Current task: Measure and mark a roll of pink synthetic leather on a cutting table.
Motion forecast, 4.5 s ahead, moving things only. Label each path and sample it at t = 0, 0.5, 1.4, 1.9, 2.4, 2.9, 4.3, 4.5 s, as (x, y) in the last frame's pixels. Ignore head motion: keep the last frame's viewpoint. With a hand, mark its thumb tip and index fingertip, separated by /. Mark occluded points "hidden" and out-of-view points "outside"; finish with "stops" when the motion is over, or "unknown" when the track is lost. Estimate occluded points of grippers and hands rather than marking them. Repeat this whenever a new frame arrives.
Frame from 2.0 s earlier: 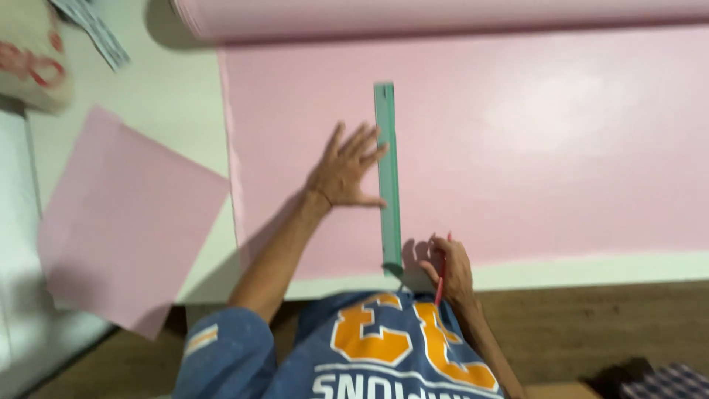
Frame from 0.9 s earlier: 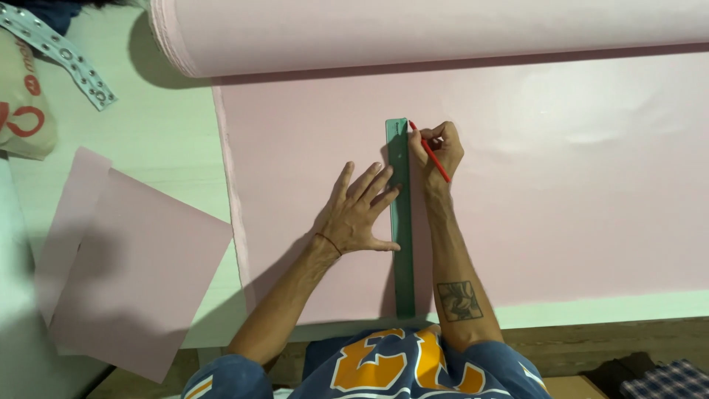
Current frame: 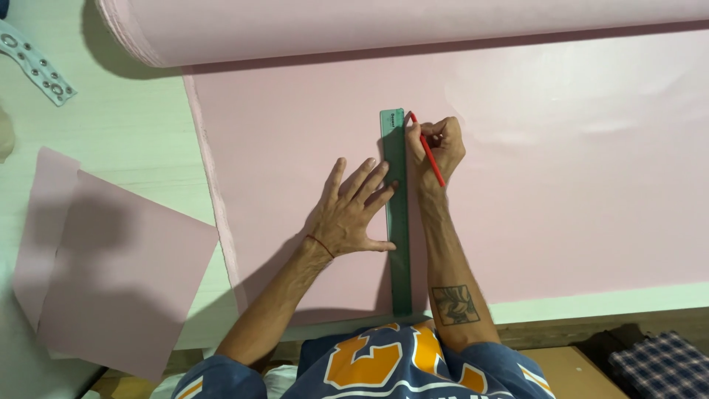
green plastic ruler: (397, 212) (398, 216) (371, 239) (311, 226) (268, 240) (298, 240) (310, 239) (309, 240)
red pencil: (428, 150) (431, 150) (470, 316) (449, 320) (425, 323) (385, 334) (371, 311) (371, 315)
left hand: (397, 248)/(397, 182) (397, 249)/(396, 185) (372, 257)/(365, 202) (332, 267)/(312, 212) (292, 282)/(265, 229) (316, 286)/(300, 229) (324, 275)/(305, 201) (323, 278)/(307, 201)
right hand: (417, 123)/(426, 133) (418, 125)/(428, 134) (465, 284)/(458, 279) (436, 292)/(432, 288) (401, 300)/(403, 297) (356, 329)/(361, 314) (340, 316)/(360, 284) (338, 320)/(358, 290)

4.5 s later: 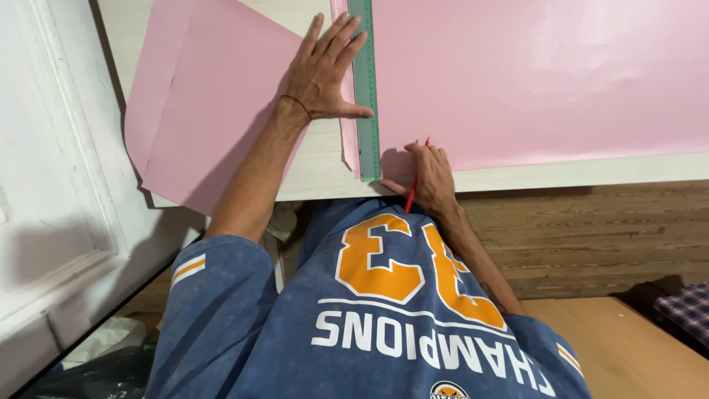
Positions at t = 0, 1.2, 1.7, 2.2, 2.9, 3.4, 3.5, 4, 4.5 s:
green plastic ruler: (364, 78) (383, 68) (385, 63) (387, 63) (387, 63) (383, 80) (390, 88) (426, 115) (453, 100)
red pencil: (417, 176) outside outside outside outside (523, 84) (530, 147) (527, 230) (584, 318)
left hand: (376, 122)/(366, 32) (391, 117)/(388, 38) (393, 112)/(391, 35) (395, 112)/(391, 35) (394, 110)/(389, 36) (395, 125)/(384, 49) (406, 123)/(388, 57) (408, 135)/(406, 97) (440, 129)/(436, 91)
right hand: (379, 184)/(407, 147) outside outside outside outside (515, 50)/(520, 50) (531, 115)/(530, 114) (535, 204)/(534, 202) (596, 298)/(597, 295)

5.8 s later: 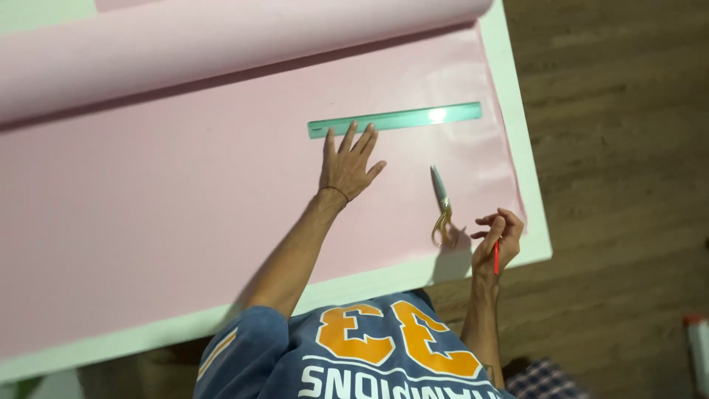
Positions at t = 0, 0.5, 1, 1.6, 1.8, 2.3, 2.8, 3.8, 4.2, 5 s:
green plastic ruler: (394, 120) (401, 112) (405, 102) (406, 99) (406, 98) (405, 100) (407, 99) (362, 151) (334, 138) (345, 101)
red pencil: (497, 246) (506, 148) (499, 131) (499, 130) (505, 128) (360, 91) (351, 89) (551, 150) (437, 155) (445, 126)
left hand: (384, 163)/(375, 133) (387, 157)/(376, 125) (386, 152)/(377, 119) (389, 154)/(377, 114) (389, 154)/(376, 113) (385, 156)/(365, 131) (387, 154)/(367, 129) (354, 203)/(334, 168) (324, 190)/(304, 156) (336, 158)/(316, 118)
right hand: (502, 217)/(499, 210) (497, 122)/(496, 114) (490, 103)/(485, 96) (490, 104)/(488, 93) (497, 93)/(504, 79) (339, 100)/(345, 92) (336, 100)/(341, 95) (544, 131)/(533, 124) (423, 147)/(417, 129) (424, 110)/(429, 91)

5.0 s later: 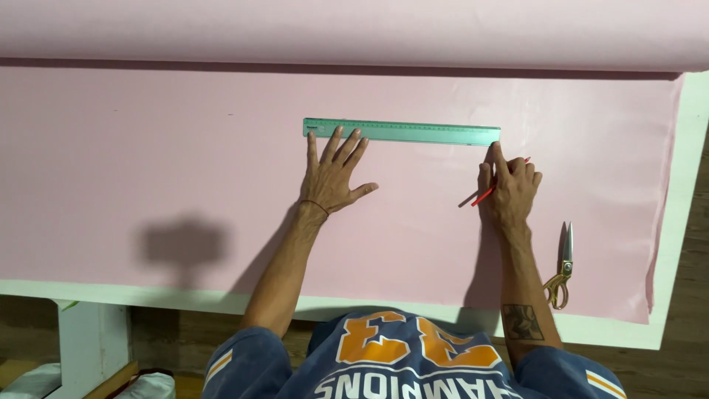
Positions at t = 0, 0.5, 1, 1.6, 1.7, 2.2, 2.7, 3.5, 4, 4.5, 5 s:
green plastic ruler: (401, 132) (401, 132) (402, 129) (401, 131) (397, 131) (392, 149) (390, 149) (388, 146) (402, 147) (409, 146) (410, 147)
red pencil: (500, 183) (498, 184) (390, 118) (412, 114) (466, 118) (595, 173) (485, 186) (484, 188) (502, 192) (508, 191) (435, 134)
left hand: (377, 187)/(366, 141) (376, 185)/(366, 139) (376, 184)/(361, 146) (375, 185)/(365, 140) (374, 186)/(364, 140) (372, 203)/(358, 153) (366, 196)/(355, 156) (364, 193)/(354, 153) (376, 198)/(366, 156) (385, 197)/(375, 153) (386, 197)/(374, 153)
right hand: (482, 161)/(492, 142) (481, 161)/(492, 141) (371, 120)/(379, 112) (394, 120)/(400, 112) (445, 124)/(452, 115) (592, 149)/(593, 134) (472, 172)/(465, 160) (474, 176)/(467, 159) (483, 180)/(482, 161) (495, 176)/(491, 160) (417, 135)/(426, 131)

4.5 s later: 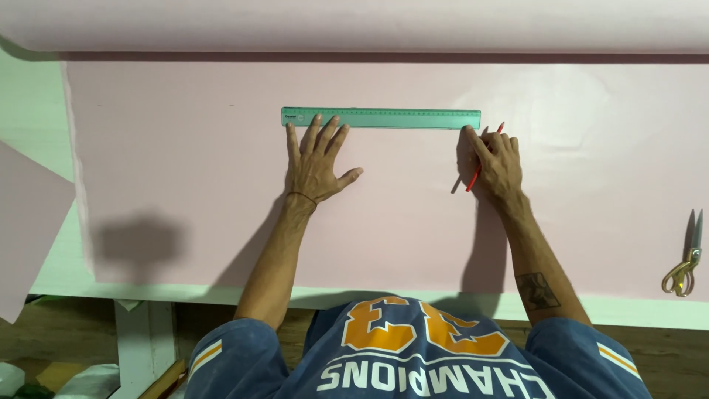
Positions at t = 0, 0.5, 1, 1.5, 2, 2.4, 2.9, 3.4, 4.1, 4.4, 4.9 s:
green plastic ruler: (381, 119) (382, 119) (381, 118) (378, 116) (373, 141) (360, 123) (367, 115) (365, 115) (366, 111) (367, 107) (372, 109)
red pencil: (484, 158) (404, 102) (384, 98) (537, 92) (484, 170) (467, 156) (474, 154) (476, 154) (476, 151) (383, 98) (313, 87)
left hand: (360, 171)/(347, 126) (361, 171)/(346, 127) (358, 172)/(344, 126) (361, 171)/(342, 124) (355, 194)/(340, 149) (341, 174)/(326, 130) (348, 169)/(332, 122) (347, 169)/(332, 122) (347, 167)/(331, 120) (346, 165)/(327, 126) (354, 165)/(332, 117)
right hand: (471, 145)/(465, 128) (387, 104)/(395, 100) (370, 101)/(378, 97) (516, 93)/(526, 89) (472, 164)/(463, 146) (451, 143)/(447, 127) (456, 138)/(456, 120) (458, 139)/(457, 120) (466, 131)/(467, 109) (364, 94)/(372, 83) (306, 91)/(308, 86)

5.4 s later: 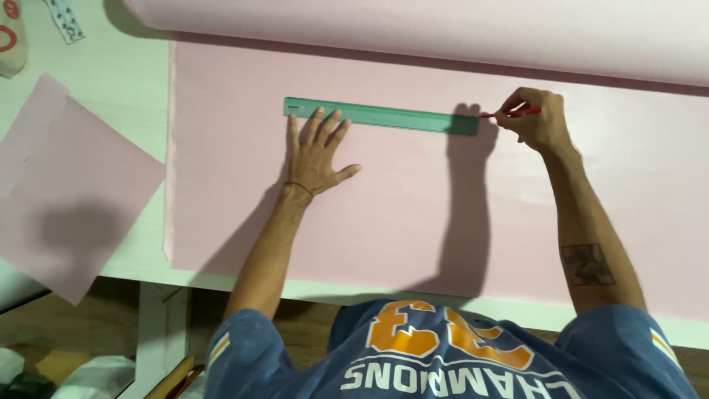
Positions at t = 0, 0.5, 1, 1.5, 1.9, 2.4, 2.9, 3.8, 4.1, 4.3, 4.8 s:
green plastic ruler: (381, 116) (350, 157) (359, 146) (384, 135) (383, 135) (385, 132) (388, 130) (373, 140) (380, 196) (410, 251) (407, 278)
red pencil: (511, 113) (523, 197) (471, 184) (489, 175) (488, 177) (492, 172) (347, 107) (521, 132) (565, 261) (552, 311) (526, 330)
left hand: (356, 168)/(346, 123) (329, 206)/(318, 164) (334, 194)/(323, 152) (361, 186)/(350, 141) (362, 186)/(351, 140) (362, 183)/(351, 137) (360, 184)/(344, 150) (351, 192)/(336, 145) (357, 245)/(345, 197) (382, 296)/(375, 249) (361, 289)/(367, 274)
right hand: (498, 114)/(503, 108) (515, 182)/(509, 167) (453, 170)/(454, 155) (472, 158)/(475, 140) (470, 160)/(475, 142) (479, 158)/(480, 137) (331, 112)/(341, 104) (510, 134)/(515, 128) (554, 248)/(567, 250) (545, 299)/(557, 297) (522, 319)/(526, 316)

